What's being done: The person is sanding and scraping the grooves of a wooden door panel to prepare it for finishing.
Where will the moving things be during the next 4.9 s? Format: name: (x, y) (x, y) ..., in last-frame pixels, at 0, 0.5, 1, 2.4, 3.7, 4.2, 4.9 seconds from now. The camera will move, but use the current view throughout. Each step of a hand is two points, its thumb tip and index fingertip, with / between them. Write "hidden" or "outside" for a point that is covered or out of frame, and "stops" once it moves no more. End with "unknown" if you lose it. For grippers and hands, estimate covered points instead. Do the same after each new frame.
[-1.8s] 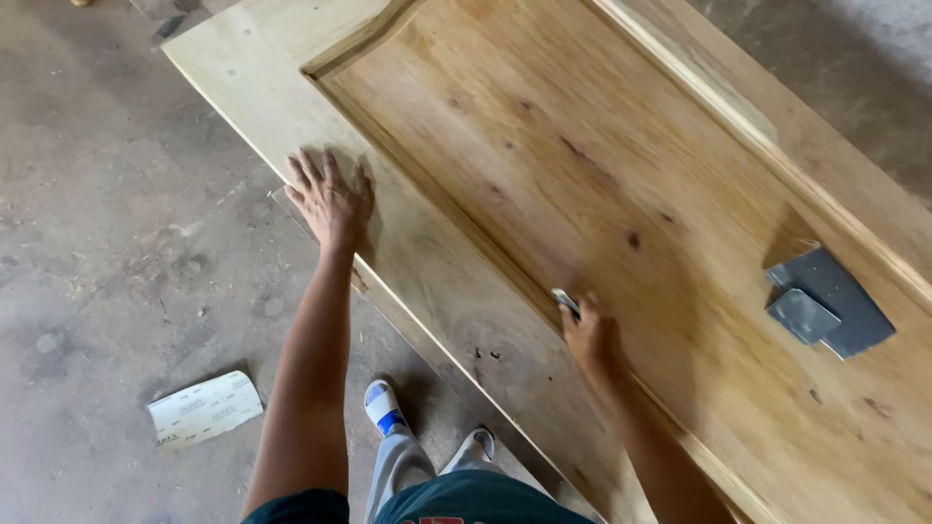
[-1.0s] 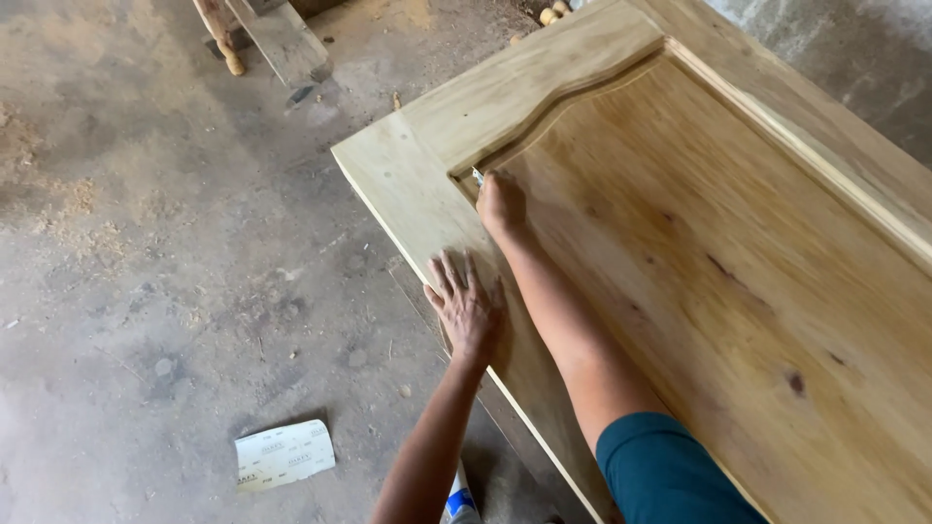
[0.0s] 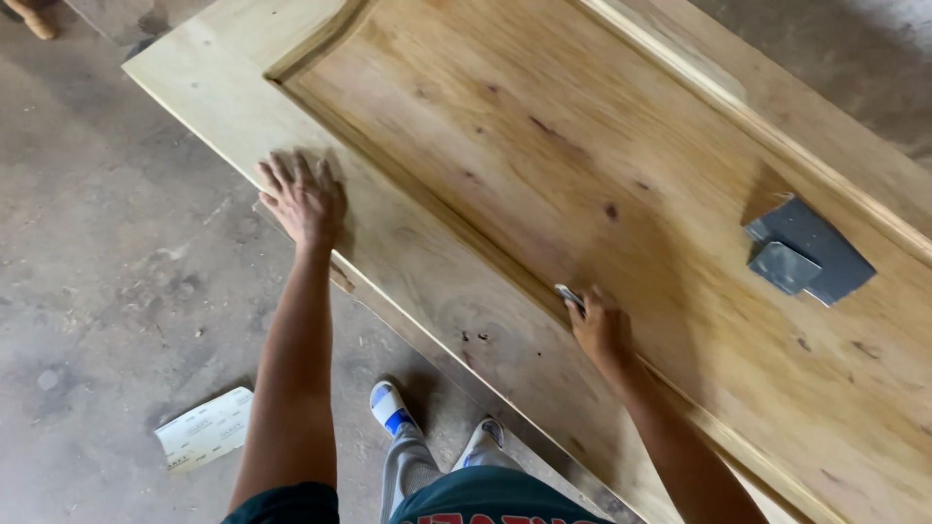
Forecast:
small folded piece of sandpaper: (569, 298) (508, 252) (374, 128) (635, 353) (427, 181) (335, 96) (488, 228)
left hand: (325, 162)/(298, 152) (321, 164)/(292, 152) (347, 173)/(312, 156) (320, 164)/(287, 151) (347, 178)/(307, 159) (362, 181)/(320, 160) (340, 176)/(309, 160)
right hand: (567, 303)/(581, 300) (510, 260)/(517, 257) (378, 135)/(388, 137) (627, 352)/(646, 359) (429, 188)/(438, 193) (341, 104)/(345, 103) (491, 235)/(501, 238)

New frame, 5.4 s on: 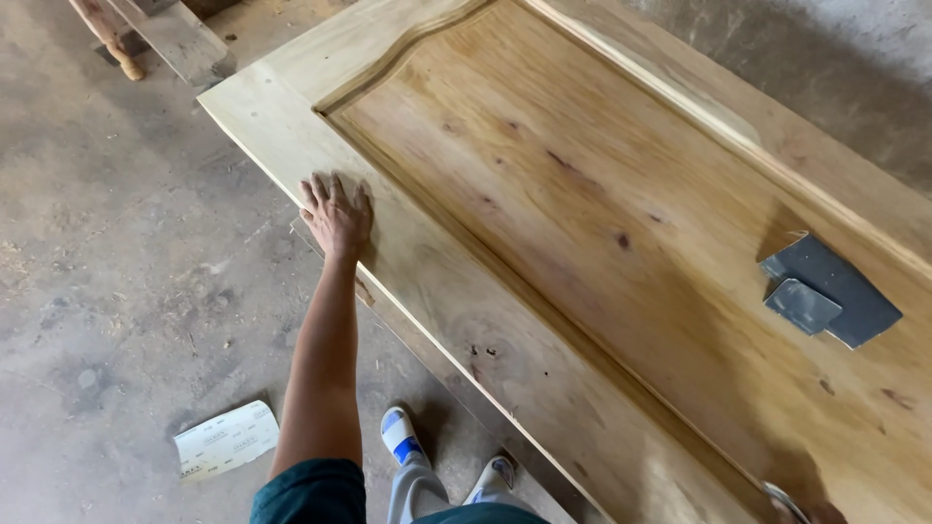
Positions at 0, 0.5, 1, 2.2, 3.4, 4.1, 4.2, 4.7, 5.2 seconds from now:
small folded piece of sandpaper: (783, 501) (621, 359) (597, 305) (497, 279) (338, 135) (539, 309) (510, 284) (349, 139) (484, 263)
left hand: (361, 189)/(336, 176) (367, 185)/(338, 174) (442, 217)/(452, 187) (384, 152)/(392, 144) (293, 133)/(292, 130) (291, 126)/(293, 127) (295, 126)/(296, 129) (300, 133)/(295, 130) (299, 133)/(295, 130)
right hand: (747, 467)/(756, 456) (609, 359)/(616, 353) (568, 297)/(577, 300) (491, 275)/(499, 279) (348, 138)/(352, 137) (534, 305)/(548, 308) (510, 281)/(512, 274) (360, 142)/(360, 141) (482, 261)/(492, 265)

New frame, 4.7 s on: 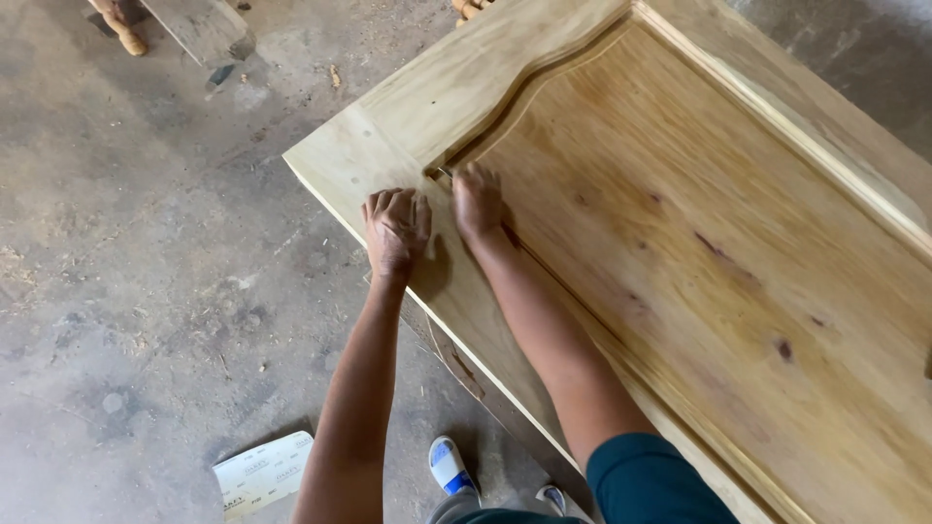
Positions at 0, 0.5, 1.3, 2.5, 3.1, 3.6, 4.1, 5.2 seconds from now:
small folded piece of sandpaper: (444, 175) (630, 356) (438, 167) (466, 201) (752, 498) outside (660, 377) outside
left hand: (424, 198)/(416, 192) (428, 202)/(420, 195) (424, 196)/(416, 189) (407, 184)/(402, 179) (593, 416)/(588, 386) (700, 494)/(698, 465) (682, 467)/(680, 443) (682, 457)/(670, 440)
right hand: (457, 179)/(456, 177) (627, 354)/(639, 359) (450, 169)/(452, 172) (473, 207)/(476, 214) (753, 494)/(758, 496) outside (668, 377)/(667, 372) outside

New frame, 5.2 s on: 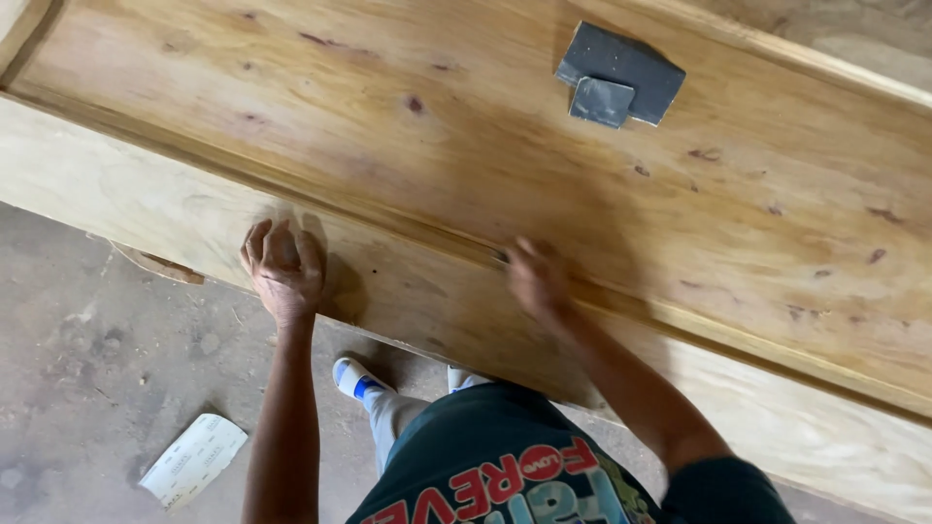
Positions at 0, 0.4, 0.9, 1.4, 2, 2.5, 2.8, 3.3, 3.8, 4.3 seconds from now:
small folded piece of sandpaper: (502, 258) (297, 190) (609, 279) (643, 295) (467, 218) (501, 222) (508, 225) (524, 232) (675, 267) (505, 225)
left hand: (304, 235)/(290, 225) (285, 233)/(276, 228) (280, 228)/(282, 225) (295, 230)/(297, 227) (465, 236)/(500, 185) (490, 223)/(520, 197) (505, 234)/(510, 224) (529, 242)/(530, 233) (654, 265)/(651, 262) (504, 225)/(518, 221)
right hand: (520, 260)/(528, 279) (313, 188)/(318, 193) (614, 269)/(623, 265) (631, 286)/(632, 276) (454, 217)/(474, 207) (518, 225)/(540, 212) (715, 336)/(760, 376) (702, 340)/(740, 372) (714, 336)/(754, 371) (714, 335)/(750, 364)

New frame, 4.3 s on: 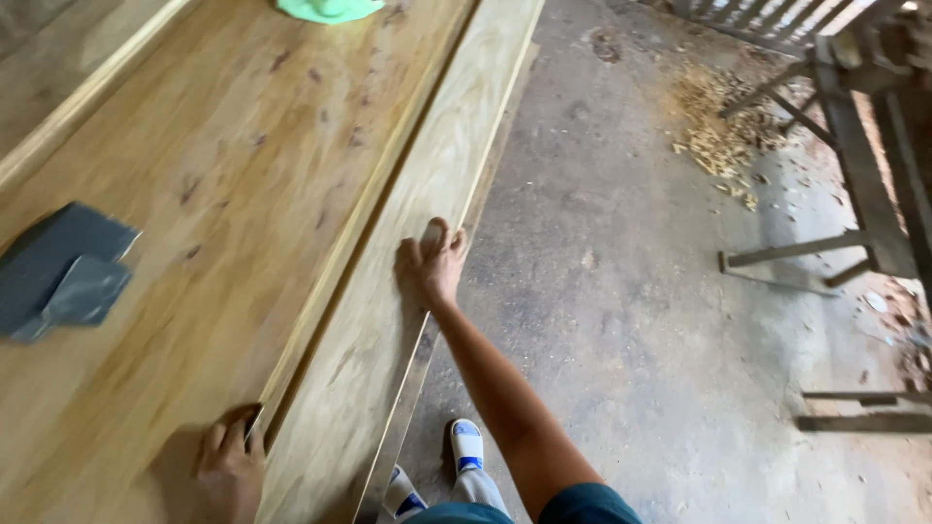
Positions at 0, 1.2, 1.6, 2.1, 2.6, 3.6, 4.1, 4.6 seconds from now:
small folded piece of sandpaper: (252, 422) (257, 407) (293, 367) (411, 158) (354, 305) (347, 323) (446, 108) (372, 269)
left hand: (253, 423)/(251, 407) (264, 400)/(257, 400) (292, 376)/(288, 364) (405, 168)/(404, 174) (364, 300)/(358, 298) (359, 315)/(346, 312) (451, 116)/(436, 118) (367, 273)/(368, 275)
right hand: (407, 242)/(436, 220) (402, 230)/(435, 212) (417, 241)/(444, 220) (465, 229)/(490, 189) (494, 137)/(521, 123) (495, 135)/(528, 118) (503, 127)/(542, 109) (504, 124)/(539, 109)

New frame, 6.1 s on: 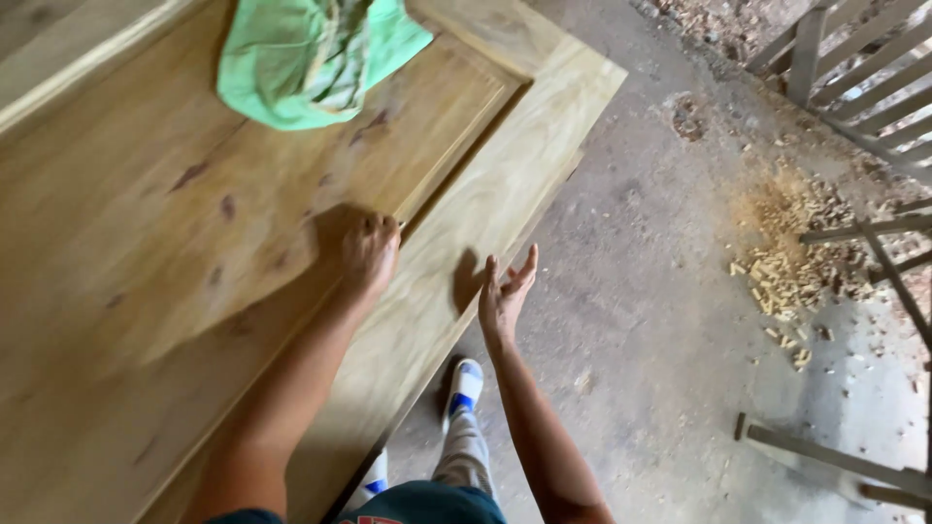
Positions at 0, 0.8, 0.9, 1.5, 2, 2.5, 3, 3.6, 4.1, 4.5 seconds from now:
small folded piece of sandpaper: (399, 226) (415, 198) (366, 254) (504, 113) (331, 306) (342, 268) (463, 128) (381, 217) (466, 122) (430, 154)
left hand: (390, 228)/(386, 233) (406, 200)/(408, 209) (362, 252)/(365, 261) (487, 118)/(485, 121) (333, 309)/(323, 303) (354, 272)/(340, 274) (465, 132)/(457, 140) (390, 218)/(377, 220) (470, 130)/(459, 131) (444, 161)/(428, 164)
right hand: (488, 259)/(534, 246) (506, 188)/(546, 167) (507, 179)/(546, 162) (523, 169)/(554, 154) (526, 165)/(556, 149) (531, 169)/(558, 154) (523, 163)/(553, 150) (514, 169)/(545, 153) (520, 169)/(549, 154) (523, 167)/(552, 153)

